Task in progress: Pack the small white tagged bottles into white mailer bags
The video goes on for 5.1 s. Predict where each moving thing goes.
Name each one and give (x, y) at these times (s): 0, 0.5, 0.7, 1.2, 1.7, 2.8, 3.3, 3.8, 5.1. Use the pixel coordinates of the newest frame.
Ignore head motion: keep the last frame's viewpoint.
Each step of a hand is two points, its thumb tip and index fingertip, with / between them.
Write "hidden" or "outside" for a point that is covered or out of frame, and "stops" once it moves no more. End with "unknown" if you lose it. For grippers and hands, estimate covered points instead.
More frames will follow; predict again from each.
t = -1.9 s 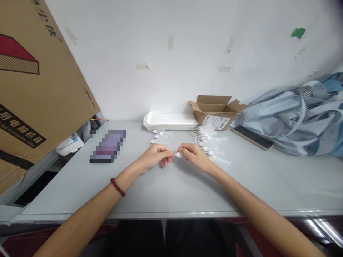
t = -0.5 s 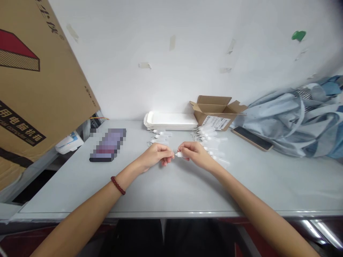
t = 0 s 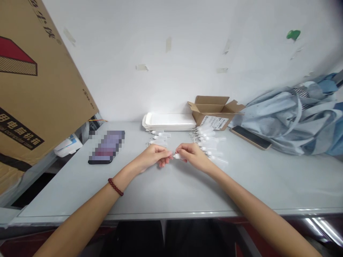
small white tagged bottle: (178, 156) (159, 135) (159, 132) stops
small white tagged bottle: hidden hidden hidden (204, 145) (204, 145) (203, 144) (196, 137) (180, 146) (178, 152)
left hand: (173, 153)/(171, 160) (153, 137)/(151, 141) (151, 134)/(151, 136) (149, 136)/(150, 128) (151, 136)/(153, 133) (159, 146)/(159, 145) (163, 147)/(165, 144) (170, 150)/(170, 156) (172, 153)/(174, 160)
right hand: (180, 152)/(178, 157) (190, 142)/(186, 139) (199, 137)/(193, 135) (206, 135)/(202, 135) (209, 140)/(204, 140) (204, 145)/(200, 143) (195, 140)/(193, 135) (183, 144)/(180, 142) (179, 148)/(177, 147)

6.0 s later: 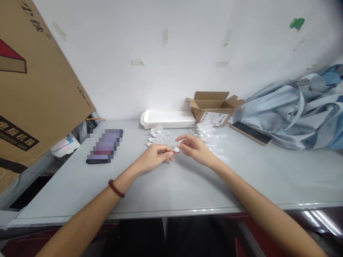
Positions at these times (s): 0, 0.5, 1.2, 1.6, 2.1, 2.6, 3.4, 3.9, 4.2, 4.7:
small white tagged bottle: (178, 149) (179, 150) (175, 146) (156, 132) (156, 130) (157, 130) hidden hidden hidden hidden
small white tagged bottle: hidden hidden hidden (206, 147) (206, 147) (205, 147) (183, 149) stops
left hand: (174, 153)/(175, 158) (174, 151)/(173, 156) (168, 147)/(168, 149) (148, 136)/(148, 136) (147, 137)/(150, 132) (151, 137)/(154, 134) (168, 145)/(171, 140) (170, 147)/(171, 148) stops
right hand: (179, 145)/(177, 143) (179, 145)/(178, 142) (179, 143)/(180, 142) (200, 135)/(198, 134) (208, 141)/(203, 139) (207, 147)/(201, 145) (182, 145)/(178, 144) (182, 145)/(176, 144) stops

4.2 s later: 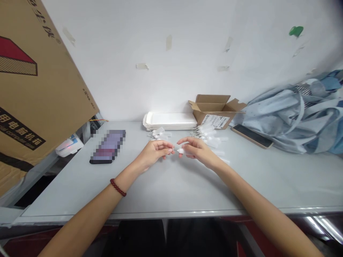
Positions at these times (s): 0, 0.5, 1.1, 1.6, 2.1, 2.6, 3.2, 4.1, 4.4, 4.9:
small white tagged bottle: (183, 151) (183, 151) (180, 153) (177, 143) (176, 146) (175, 147) (175, 146) (174, 147) (177, 146) (159, 134)
left hand: (173, 150)/(173, 148) (173, 150)/(173, 148) (175, 151)/(170, 142) (168, 142)/(168, 143) (168, 145)/(169, 150) (168, 145)/(169, 151) (164, 140)/(167, 146) (170, 147)/(169, 153) (172, 147)/(171, 152) (150, 135)/(152, 138)
right hand: (183, 147)/(178, 146) (182, 147)/(177, 145) (178, 149)/(175, 147) (182, 145)/(179, 145) (180, 149)/(177, 149) (179, 149)/(177, 150) (178, 148)/(175, 147) (178, 147)/(180, 154) (182, 144)/(181, 147) (208, 139)/(208, 141)

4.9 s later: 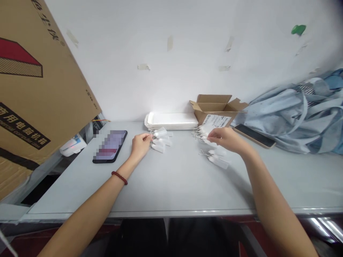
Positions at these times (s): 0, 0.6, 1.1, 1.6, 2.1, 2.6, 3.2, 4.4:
small white tagged bottle: (215, 152) (215, 152) (216, 152) (207, 150) (191, 145) (187, 147) (185, 150) (183, 152)
left hand: (152, 135)/(153, 137) (151, 141)/(156, 132) (149, 139)/(153, 132) (151, 141)/(157, 134) (165, 145)/(171, 139) (175, 152)/(177, 155) (176, 151)/(178, 155) (177, 153)/(179, 158)
right hand: (209, 138)/(209, 141) (217, 147)/(215, 146) (218, 153)/(214, 151) (208, 151)/(206, 150) (191, 146)/(186, 146) (187, 146)/(182, 148) (187, 148)/(183, 151) (184, 153)/(183, 147)

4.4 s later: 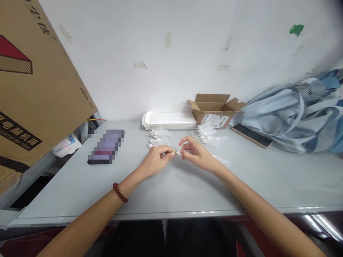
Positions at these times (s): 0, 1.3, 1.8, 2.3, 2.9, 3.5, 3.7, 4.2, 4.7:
small white tagged bottle: (181, 153) (176, 148) (176, 149) (159, 134) (160, 134) hidden hidden hidden hidden
small white tagged bottle: (218, 158) (218, 158) (218, 158) (218, 158) (218, 158) (198, 142) (188, 146) (183, 147) (181, 150)
left hand: (175, 154)/(177, 158) (171, 148)/(168, 155) (170, 148)/(168, 154) (150, 134)/(151, 137) (151, 137)/(154, 135) (165, 144)/(168, 142) (169, 145)/(171, 141) (173, 148)/(174, 150) (173, 145)/(172, 150)
right hand: (182, 153)/(181, 147) (180, 148)/(178, 147) (179, 149)/(177, 149) (200, 139)/(207, 145) (218, 159)/(216, 155) (197, 144)/(195, 143) (188, 149)/(185, 147) (182, 148)/(179, 149) (180, 150)/(177, 152)

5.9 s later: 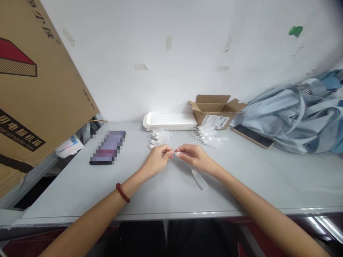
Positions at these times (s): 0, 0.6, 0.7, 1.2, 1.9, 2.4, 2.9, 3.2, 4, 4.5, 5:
small white tagged bottle: (179, 152) (179, 147) (178, 147) (177, 149) (179, 146) (162, 137) (162, 136) hidden hidden hidden hidden
small white tagged bottle: (199, 179) (199, 179) (199, 179) (199, 179) (199, 179) (199, 179) (199, 180) (192, 167) (184, 163) stops
left hand: (174, 151)/(173, 157) (171, 145)/(170, 151) (172, 146)/(170, 153) (173, 149)/(170, 156) (170, 143)/(170, 149) (156, 137)/(156, 140) (152, 137)/(153, 135) (166, 143)/(167, 141) (177, 149)/(176, 155) stops
right hand: (178, 155)/(174, 155) (181, 148)/(179, 150) (181, 148)/(179, 150) (180, 151)/(177, 155) (183, 148)/(179, 149) (189, 157)/(197, 160) (196, 180)/(207, 178) (190, 167)/(197, 168) (181, 161)/(189, 165) stops

